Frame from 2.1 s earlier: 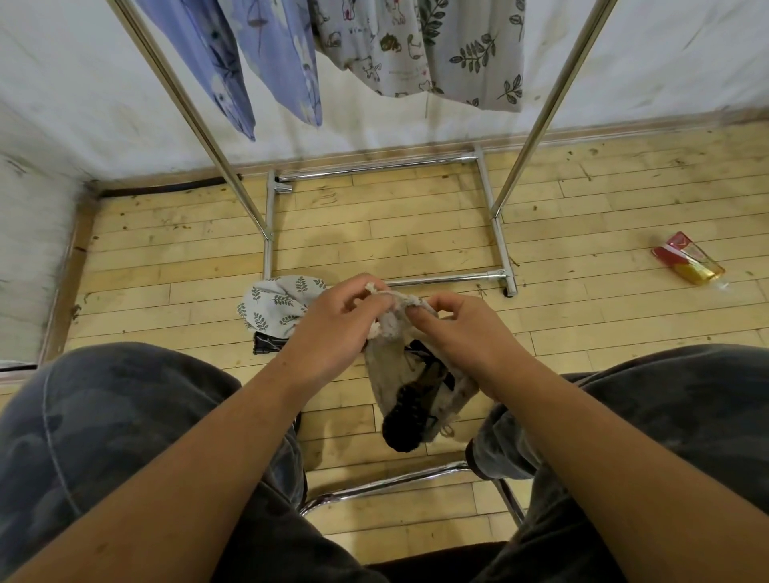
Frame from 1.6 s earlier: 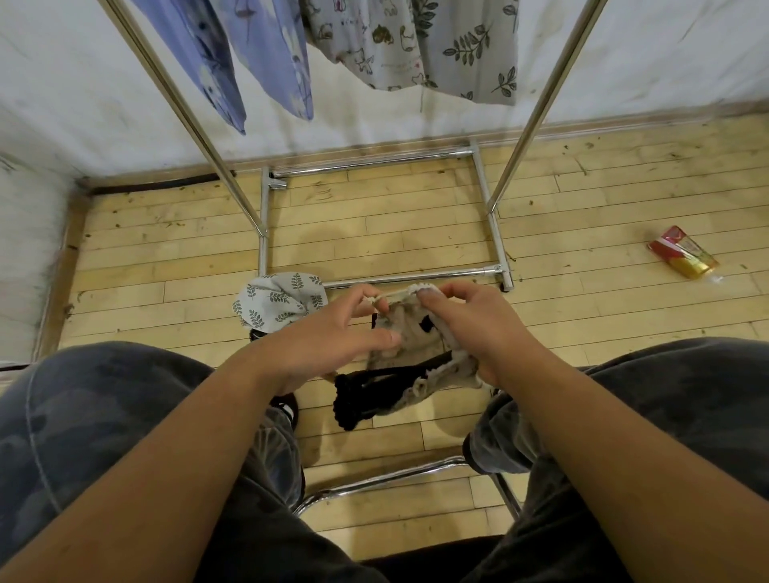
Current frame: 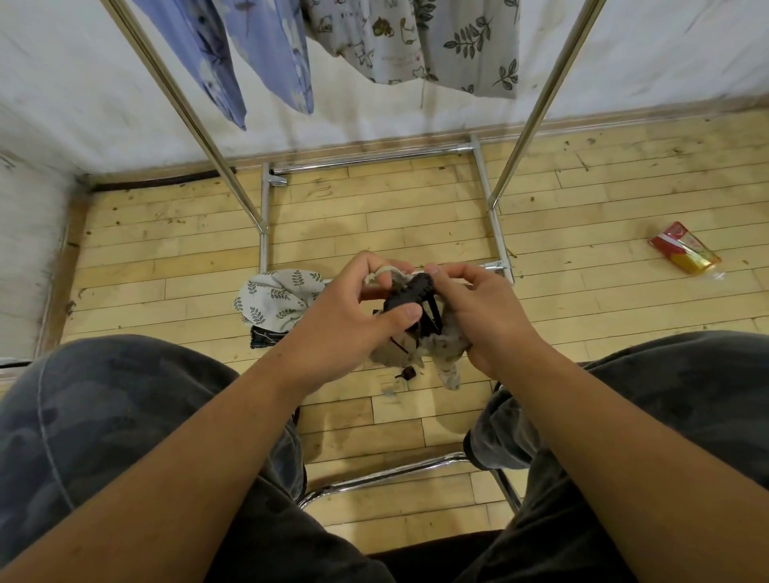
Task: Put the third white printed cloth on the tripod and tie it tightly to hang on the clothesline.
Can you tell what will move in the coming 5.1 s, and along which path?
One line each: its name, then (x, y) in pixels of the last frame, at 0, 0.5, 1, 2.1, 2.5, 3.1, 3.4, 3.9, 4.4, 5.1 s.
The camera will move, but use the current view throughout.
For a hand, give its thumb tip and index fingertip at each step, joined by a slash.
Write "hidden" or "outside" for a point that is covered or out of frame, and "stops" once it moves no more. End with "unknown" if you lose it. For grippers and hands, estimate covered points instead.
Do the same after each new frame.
white animal-print drawstring cloth bag: (433, 340) (417, 335) (405, 354) (413, 338) (410, 325) (394, 322) (397, 324) (410, 312) (404, 319) (419, 310)
black folded tripod: (416, 303) (393, 289) (397, 286) (406, 273) (406, 268) (410, 265) (423, 273) (454, 260) stops
left hand: (417, 304)/(405, 280) (389, 288)/(357, 301) (392, 314)/(383, 279) (398, 334)/(377, 284) (407, 337)/(374, 276) (400, 323)/(386, 284) (393, 333)/(389, 277) (380, 299)/(371, 236) (390, 333)/(383, 265) (401, 336)/(395, 334)
right hand: (426, 267)/(427, 281) (407, 302)/(390, 258) (383, 310)/(382, 277) (394, 297)/(395, 261) (397, 294)/(402, 264) (395, 293)/(395, 262) (388, 284)/(407, 269) (419, 264)/(438, 259) (426, 253)/(433, 257) (422, 262)/(442, 254)

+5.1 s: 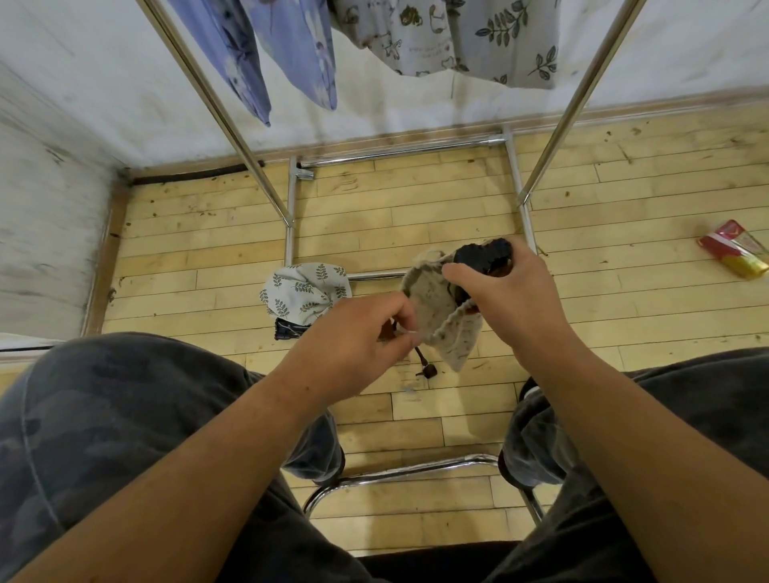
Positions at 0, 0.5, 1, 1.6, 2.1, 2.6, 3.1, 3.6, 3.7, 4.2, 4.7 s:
white animal-print drawstring cloth bag: (441, 313) (432, 331) (420, 333) (412, 352) (401, 368) (413, 361) (395, 368) (418, 359) (417, 357) (418, 335) (416, 346)
black folded tripod: (481, 261) (466, 270) (445, 286) (429, 305) (417, 316) (423, 314) (413, 328) (419, 324) (420, 323) (426, 318) (421, 331)
left hand: (421, 338)/(415, 336) (401, 325)/(408, 319) (400, 321)/(416, 281) (410, 304)/(401, 314) (426, 316)/(406, 312) (423, 309)/(409, 317) (414, 308)/(405, 316) (413, 305)/(397, 309) (412, 305)/(404, 301) (410, 317)/(388, 277) (416, 310)/(389, 282)
right hand: (445, 262)/(467, 255) (436, 280)/(455, 273) (415, 302)/(436, 285) (396, 324)/(417, 299) (402, 329)/(406, 308) (410, 323)/(410, 296) (389, 341)/(390, 327) (397, 321)/(400, 342) (402, 317)/(409, 341) (417, 294)/(423, 318) (406, 298)/(403, 316)

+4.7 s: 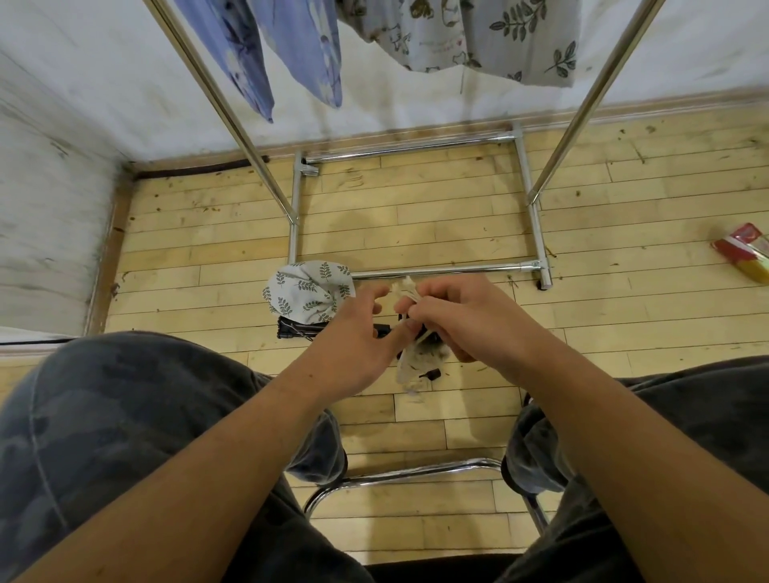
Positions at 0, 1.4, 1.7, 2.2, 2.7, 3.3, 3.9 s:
white animal-print drawstring cloth bag: (421, 353) (421, 373) (426, 298) (378, 285) (427, 305) (415, 306) hidden
black folded tripod: (427, 338) hidden hidden (391, 333) (435, 315) (414, 297) (416, 323)
left hand: (422, 316)/(393, 286) (419, 347)/(424, 351) (391, 349)/(393, 353) (416, 335)/(419, 338) (436, 349)/(422, 280) (442, 315)/(433, 277) (432, 333)/(435, 314)
right hand: (412, 305)/(407, 323) (393, 307)/(403, 348) (378, 332)/(405, 368) (395, 305)/(399, 338) (429, 266)/(405, 282) (432, 243)/(418, 274) (415, 270)/(417, 306)

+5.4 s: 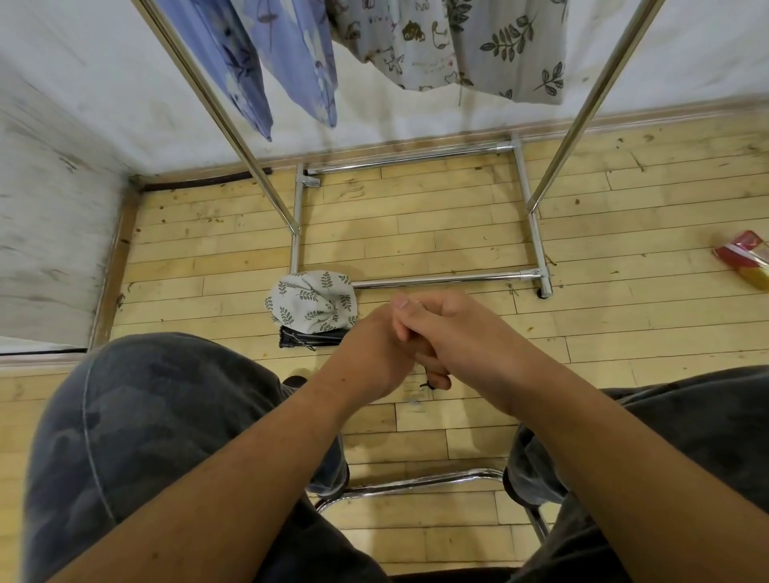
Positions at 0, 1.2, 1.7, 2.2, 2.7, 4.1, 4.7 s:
white animal-print drawstring cloth bag: hidden (415, 354) (467, 252) hidden hidden outside outside
black folded tripod: hidden (443, 310) (547, 119) hidden hidden outside outside
left hand: (407, 332)/(417, 343) (437, 255)/(451, 270) outside unknown
right hand: (394, 295)/(404, 344) (406, 252)/(430, 293) outside unknown

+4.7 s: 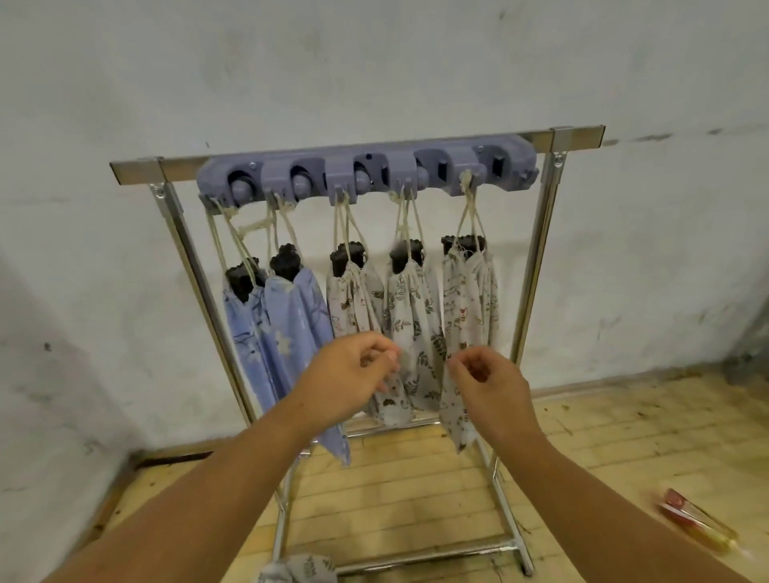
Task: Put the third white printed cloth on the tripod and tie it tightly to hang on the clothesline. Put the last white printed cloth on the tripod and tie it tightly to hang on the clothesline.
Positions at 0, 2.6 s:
white leaf-print cloth bag: (298, 570) outside
right hand: (452, 356)/(449, 358) outside

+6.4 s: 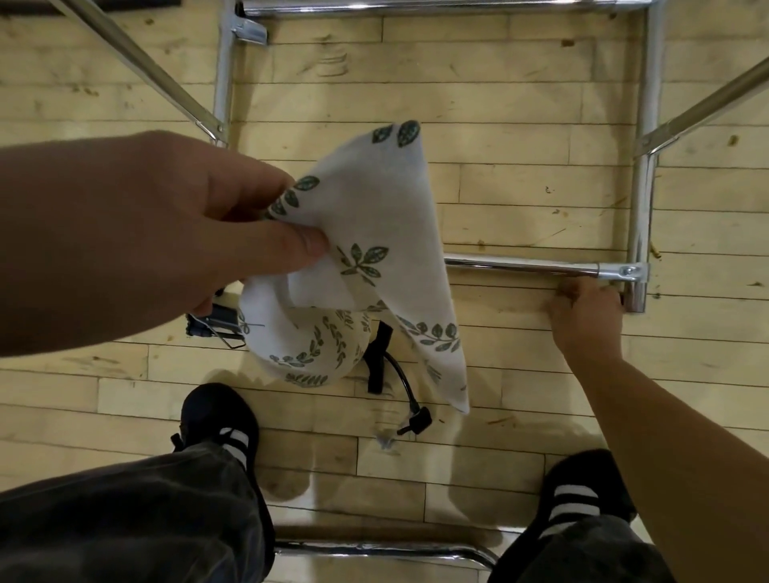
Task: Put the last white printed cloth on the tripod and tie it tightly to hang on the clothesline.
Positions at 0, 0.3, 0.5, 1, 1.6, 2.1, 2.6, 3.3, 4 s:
white leaf-print cloth bag: (354, 264) (359, 264) (348, 265) (197, 376) hidden hidden hidden outside hidden
left hand: (342, 248)/(319, 222) (344, 249)/(330, 234) (337, 268)/(308, 248) (115, 298)/(198, 299) unknown
right hand: (549, 300)/(556, 291) (553, 305)/(550, 309) (535, 311)/(543, 303) (527, 326)/(512, 320) outside/(566, 582) unknown

